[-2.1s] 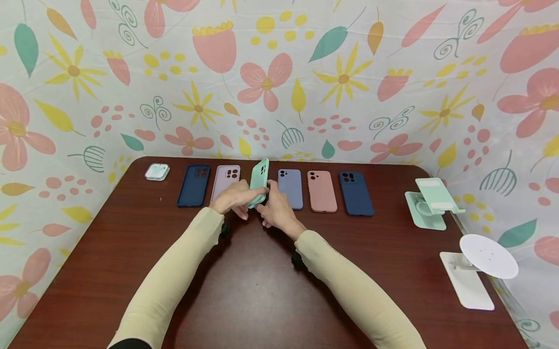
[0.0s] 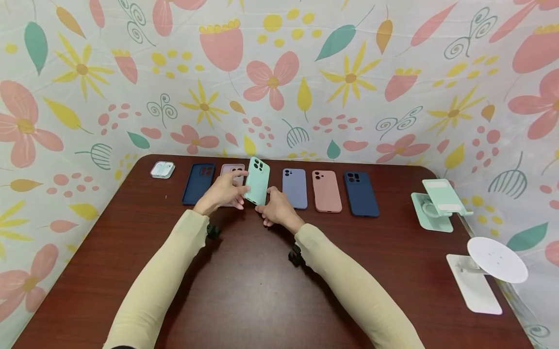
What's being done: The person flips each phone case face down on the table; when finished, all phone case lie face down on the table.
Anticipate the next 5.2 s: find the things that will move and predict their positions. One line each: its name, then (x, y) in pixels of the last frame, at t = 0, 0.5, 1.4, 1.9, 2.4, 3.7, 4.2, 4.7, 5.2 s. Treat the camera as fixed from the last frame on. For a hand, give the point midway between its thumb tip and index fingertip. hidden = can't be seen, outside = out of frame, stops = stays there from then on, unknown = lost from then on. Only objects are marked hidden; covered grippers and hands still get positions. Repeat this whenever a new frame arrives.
left hand: (260, 181) (260, 186) (264, 193) (264, 194) (261, 192) (229, 193) (229, 194) (231, 191) (234, 190)
right hand: (271, 199) (274, 199) (277, 200) (277, 200) (275, 200) (243, 199) (243, 199) (243, 202) (244, 195)

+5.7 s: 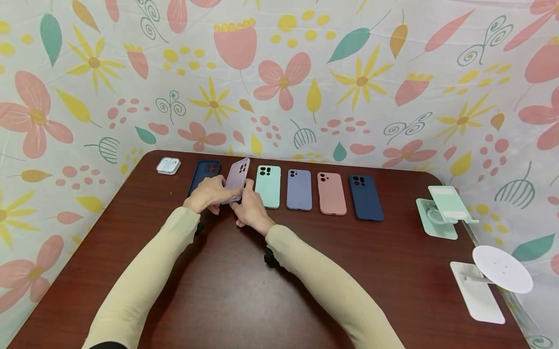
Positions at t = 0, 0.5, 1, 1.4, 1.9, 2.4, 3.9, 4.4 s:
left hand: (242, 188) (245, 190) (242, 188) (235, 176) (232, 177) (231, 185) (234, 192) (224, 191)

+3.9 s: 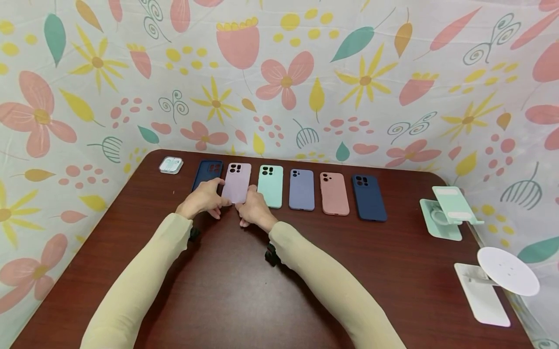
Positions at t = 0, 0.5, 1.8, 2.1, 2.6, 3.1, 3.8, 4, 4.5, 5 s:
navy blue phone case: (207, 177) (207, 177) (207, 177) (205, 180) (205, 179) (205, 179) (203, 176) (202, 175) (198, 174) (195, 175)
left hand: (236, 192) (226, 191) (202, 190) (203, 190) (206, 186) (209, 184) (210, 185) (210, 185) (203, 181) (201, 176)
right hand: (251, 197) (247, 189) (218, 194) (220, 193) (221, 189) (219, 188) (213, 185) (212, 185) (211, 189) (208, 192)

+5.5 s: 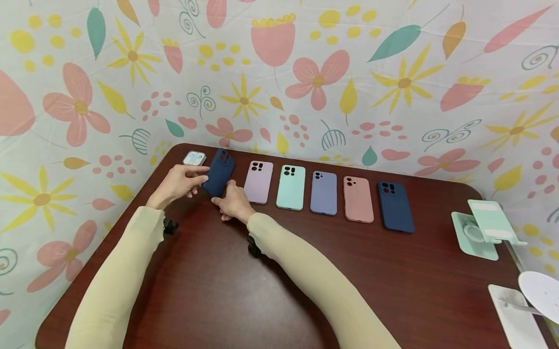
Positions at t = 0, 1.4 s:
left hand: (218, 174) (218, 187)

